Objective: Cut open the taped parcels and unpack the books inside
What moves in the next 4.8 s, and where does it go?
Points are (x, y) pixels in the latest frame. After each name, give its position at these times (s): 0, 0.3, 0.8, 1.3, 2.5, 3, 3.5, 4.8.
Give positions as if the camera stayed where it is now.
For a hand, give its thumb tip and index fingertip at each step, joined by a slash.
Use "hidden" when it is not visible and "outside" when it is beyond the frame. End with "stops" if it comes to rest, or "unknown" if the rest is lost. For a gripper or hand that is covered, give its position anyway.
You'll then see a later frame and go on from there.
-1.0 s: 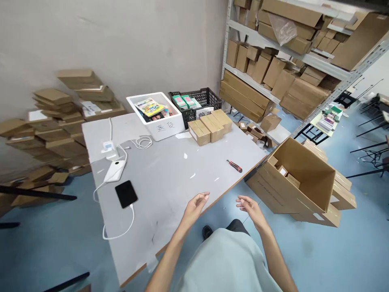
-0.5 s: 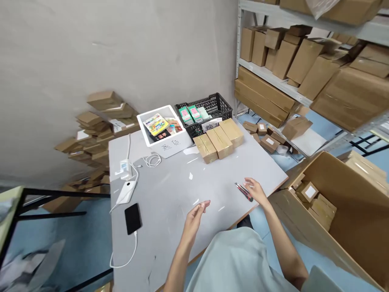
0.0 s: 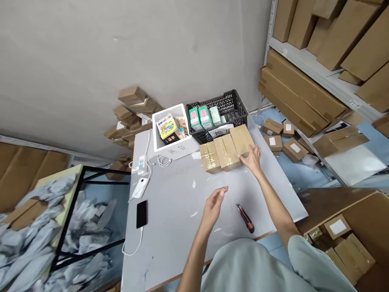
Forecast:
taped cardboard parcel with white label: (243, 140) (244, 139) (259, 153) (215, 222) (194, 239) (198, 230) (201, 223) (200, 228)
left hand: (224, 191)/(228, 193) (227, 192)/(231, 195) (218, 212)/(226, 210) (171, 240)/(183, 232) (177, 263)/(179, 249) (183, 246)/(184, 235) (186, 253)/(188, 242) (178, 246)/(182, 238)
right hand: (237, 154)/(249, 145) (238, 153)/(252, 143) (254, 164)/(269, 157) (217, 256)/(231, 226) (204, 253)/(215, 231) (213, 228)/(219, 218) (221, 230)/(222, 224) (223, 223)/(225, 217)

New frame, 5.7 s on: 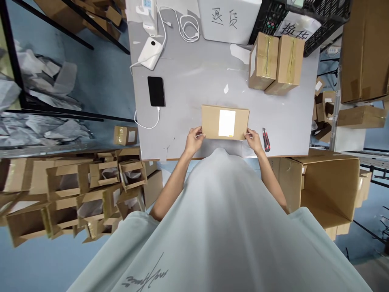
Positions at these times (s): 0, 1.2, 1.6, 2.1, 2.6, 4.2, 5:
taped cardboard parcel: (263, 62) (263, 62) (263, 62) (263, 62) (263, 62) (269, 65) (279, 64)
taped cardboard parcel: (288, 65) (288, 65) (288, 65) (288, 65) (288, 65) (294, 69) (304, 65)
left hand: (204, 135)/(203, 127) (204, 135)/(203, 130) (201, 127)/(201, 124) (202, 130)/(201, 127) (203, 132)/(201, 126) (253, 82)/(250, 73) (230, 100)/(229, 95)

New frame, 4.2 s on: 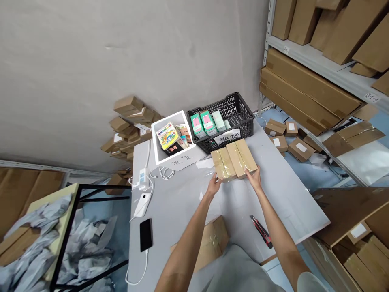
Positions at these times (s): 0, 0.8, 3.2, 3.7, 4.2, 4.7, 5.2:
taped cardboard parcel with white label: (207, 243) (205, 244) (184, 265) (191, 257) (216, 244) (212, 248) (211, 249)
taped cardboard parcel: (223, 165) (230, 157) stops
taped cardboard parcel: (242, 157) (246, 150) stops
red and black utility knife: (261, 231) (261, 233) (180, 281) outside (230, 245) (199, 272) (188, 281)
left hand: (222, 177)/(219, 170) (202, 216)/(203, 208) unknown
right hand: (245, 168)/(253, 164) (253, 221)/(257, 215) (188, 281)/(196, 259) outside/(188, 270) (233, 245)/(239, 234) (210, 266)/(208, 250) (202, 269)/(197, 260)

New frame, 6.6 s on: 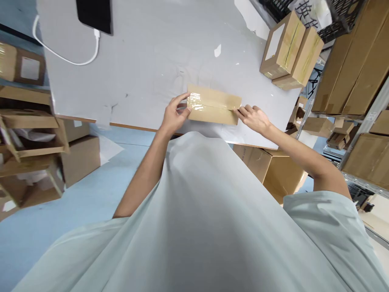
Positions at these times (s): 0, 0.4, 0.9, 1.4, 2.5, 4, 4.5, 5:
taped cardboard parcel with white label: (213, 105) (210, 105) (193, 104) (219, 115) (223, 113) (226, 119) (225, 118) (221, 114)
red and black utility knife: (241, 113) (247, 116) (229, 117) (246, 114) (215, 128) (217, 140) (253, 131) (243, 138)
left hand: (194, 108)/(190, 94) (189, 106)/(184, 93) (157, 95)/(152, 88) (201, 116)/(202, 110) (207, 111)/(205, 107) (207, 117)/(208, 113) (206, 114)/(207, 109) (204, 100)/(205, 95)
right hand: (244, 114)/(233, 111) (250, 119)/(247, 112) (228, 111)/(225, 116) (239, 114)/(242, 113) (214, 134)/(215, 120) (222, 152)/(217, 137) (246, 132)/(250, 129) (239, 131)/(239, 134)

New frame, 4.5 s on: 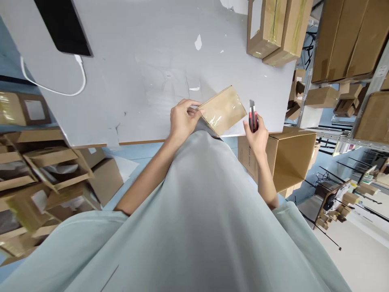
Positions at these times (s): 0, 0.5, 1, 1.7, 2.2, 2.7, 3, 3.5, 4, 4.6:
taped cardboard parcel with white label: (222, 111) (217, 108) (218, 106) (218, 106) (215, 106) (216, 108) (211, 106) (190, 107) (207, 108) (203, 105)
red and black utility knife: (253, 118) (244, 127) (240, 127) (239, 116) (238, 110) (237, 134) (248, 128) (227, 108) (239, 105) (199, 112)
left hand: (202, 111)/(202, 106) (196, 97)/(196, 92) (231, 104)/(233, 94) (235, 105)/(234, 96) (235, 105)/(234, 95) (234, 106)/(234, 95) (209, 104)/(207, 91) (160, 108)/(153, 95) (179, 106)/(178, 100) (186, 119)/(186, 102)
right hand: (246, 121)/(250, 116) (239, 121)/(239, 124) (236, 121)/(236, 128) (239, 119)/(238, 110) (234, 115)/(240, 106) (239, 137)/(240, 131) (245, 130)/(245, 133) (220, 103)/(221, 110) (234, 107)/(234, 111) (194, 115)/(202, 112)

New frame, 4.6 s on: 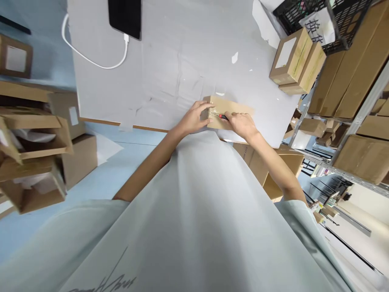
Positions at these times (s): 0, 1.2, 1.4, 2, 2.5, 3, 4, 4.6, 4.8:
taped cardboard parcel with white label: (229, 113) (229, 112) (229, 113) (237, 120) (221, 116) (238, 119) (241, 119) stops
red and black utility knife: (226, 118) (243, 119) (245, 120) (263, 132) (253, 131) (260, 123) (234, 128) stops
left hand: (211, 121)/(215, 106) (212, 119)/(211, 104) (212, 119)/(210, 104) (224, 123)/(222, 111) (191, 111)/(185, 101) (219, 122)/(217, 105) (227, 122)/(229, 106) stops

